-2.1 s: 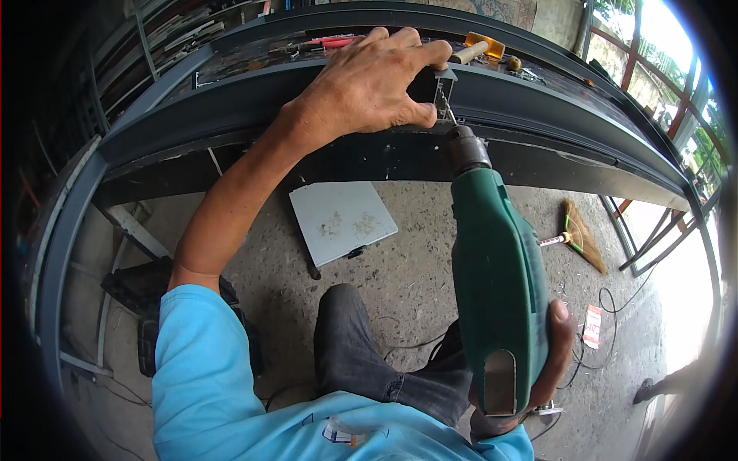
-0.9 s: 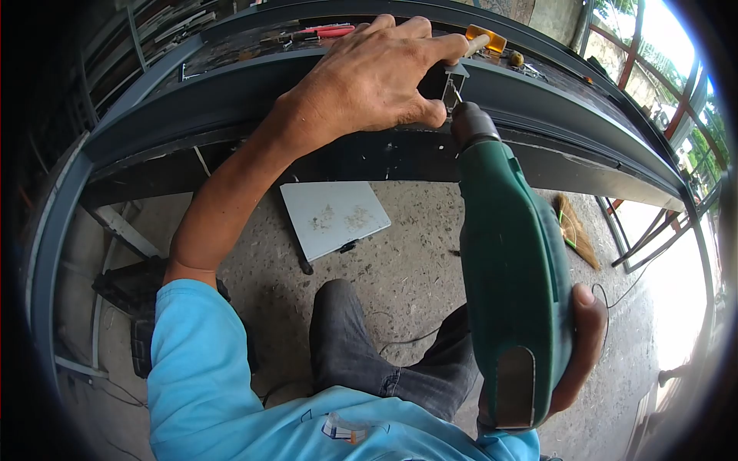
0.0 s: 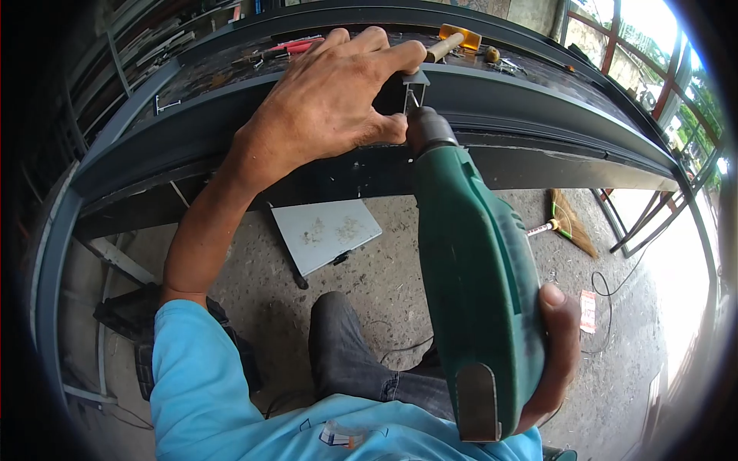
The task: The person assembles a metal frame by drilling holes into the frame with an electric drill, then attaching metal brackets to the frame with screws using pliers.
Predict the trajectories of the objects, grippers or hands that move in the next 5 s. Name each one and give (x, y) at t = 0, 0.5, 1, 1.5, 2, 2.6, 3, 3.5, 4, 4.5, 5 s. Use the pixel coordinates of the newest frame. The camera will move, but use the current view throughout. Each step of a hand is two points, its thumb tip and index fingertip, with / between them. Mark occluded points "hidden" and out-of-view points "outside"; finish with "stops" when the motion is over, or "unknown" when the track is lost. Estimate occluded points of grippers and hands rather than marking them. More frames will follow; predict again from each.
green electric drill: (473, 277) (494, 277) (528, 347) (556, 297) (498, 262) (488, 259) (491, 262) (494, 262) (491, 264) (479, 267) (479, 267)
small metal bracket: (413, 90) (394, 62) (373, 34) (350, 6) (361, 6) (359, 15) (329, 28) stops
left hand: (413, 148)/(391, 67) (364, 123)/(366, 47) (348, 99)/(358, 42) (338, 8)/outside (361, 45)/(366, 45) (372, 47)/(357, 39) (368, 71)/(328, 52) (374, 109)/(331, 53) stops
right hand: (471, 349)/(546, 287) (460, 354)/(548, 279) (476, 386)/(571, 367) (486, 369)/(566, 329) (472, 334)/(561, 288) (474, 332)/(550, 282) (472, 333)/(543, 276) (479, 335)/(556, 279) (481, 338)/(559, 271) (447, 342)/(554, 271) (452, 338)/(550, 262)

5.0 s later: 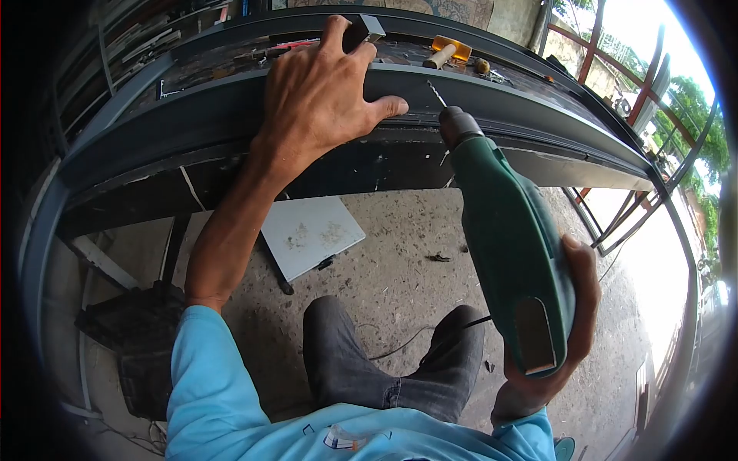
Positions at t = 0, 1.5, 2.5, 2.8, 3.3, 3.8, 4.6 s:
green electric drill: (510, 237) (527, 213) (506, 246) (515, 255) (515, 233) (504, 231) (518, 232)
right hand: (490, 304)/(565, 229) (537, 280)/(575, 203) (499, 309)/(552, 242) (508, 324)/(571, 263) (479, 310)/(547, 231) (493, 308)/(549, 225) (514, 307)/(569, 231)

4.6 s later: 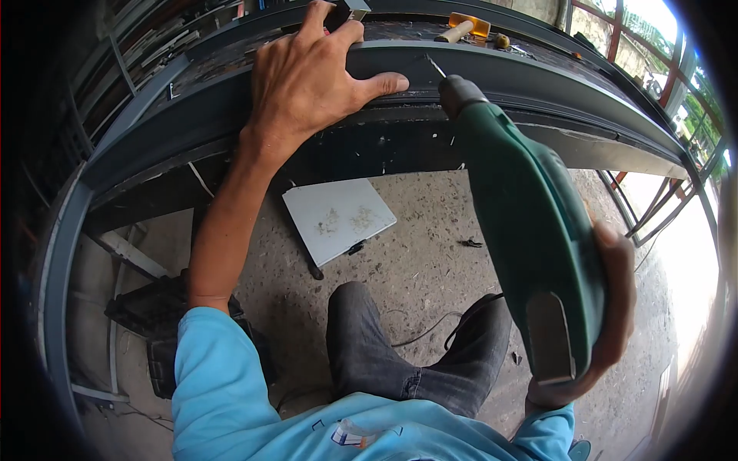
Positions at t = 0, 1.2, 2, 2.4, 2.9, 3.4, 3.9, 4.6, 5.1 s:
green electric drill: (526, 219) (515, 236) (484, 245) (476, 249) (488, 246) (491, 247) (497, 244) (499, 249) (527, 227)
right hand: (518, 308)/(588, 220) (509, 314)/(555, 257) (472, 320)/(531, 264) (471, 324)/(514, 268) (465, 323)/(529, 259) (467, 321)/(537, 253) (473, 310)/(553, 239) (499, 312)/(547, 242) (514, 297)/(566, 207)

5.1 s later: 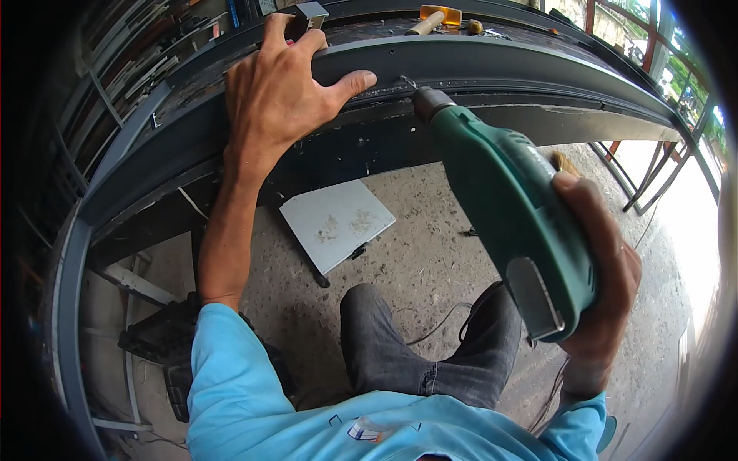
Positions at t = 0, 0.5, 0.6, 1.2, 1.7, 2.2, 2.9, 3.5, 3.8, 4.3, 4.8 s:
green electric drill: (513, 210) (489, 219) (479, 222) (488, 218) (485, 196) (482, 203) (482, 209) (552, 273) (560, 276) (548, 242) (504, 224)
left hand: (363, 86)/(315, 46) (368, 84)/(311, 45) (367, 86)/(310, 45) (369, 87)/(313, 48) (368, 84)/(314, 41) (367, 83)/(315, 44) (364, 63)/(318, 46) (359, 59)/(311, 47) (359, 55)/(312, 48) (362, 58)/(314, 49) (358, 61)/(313, 44)
right hand: (511, 283)/(551, 184) (494, 289)/(533, 199) (491, 295)/(528, 204) (494, 284)/(528, 197) (495, 279)/(515, 179) (489, 272)/(526, 178) (482, 280)/(529, 195) (526, 321)/(574, 303) (538, 297)/(572, 296) (570, 289)/(578, 248) (508, 295)/(555, 236)

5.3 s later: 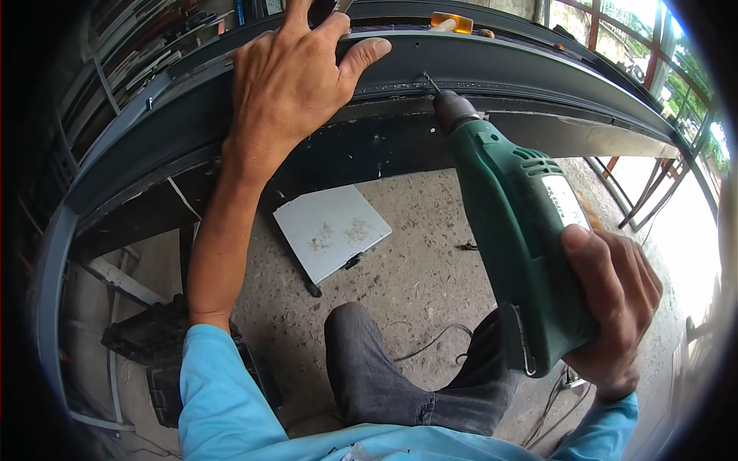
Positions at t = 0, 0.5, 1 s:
green electric drill: (525, 230) (527, 204) (542, 187)
right hand: (528, 293)/(571, 213) (554, 254)/(570, 160) (558, 250)/(586, 145)

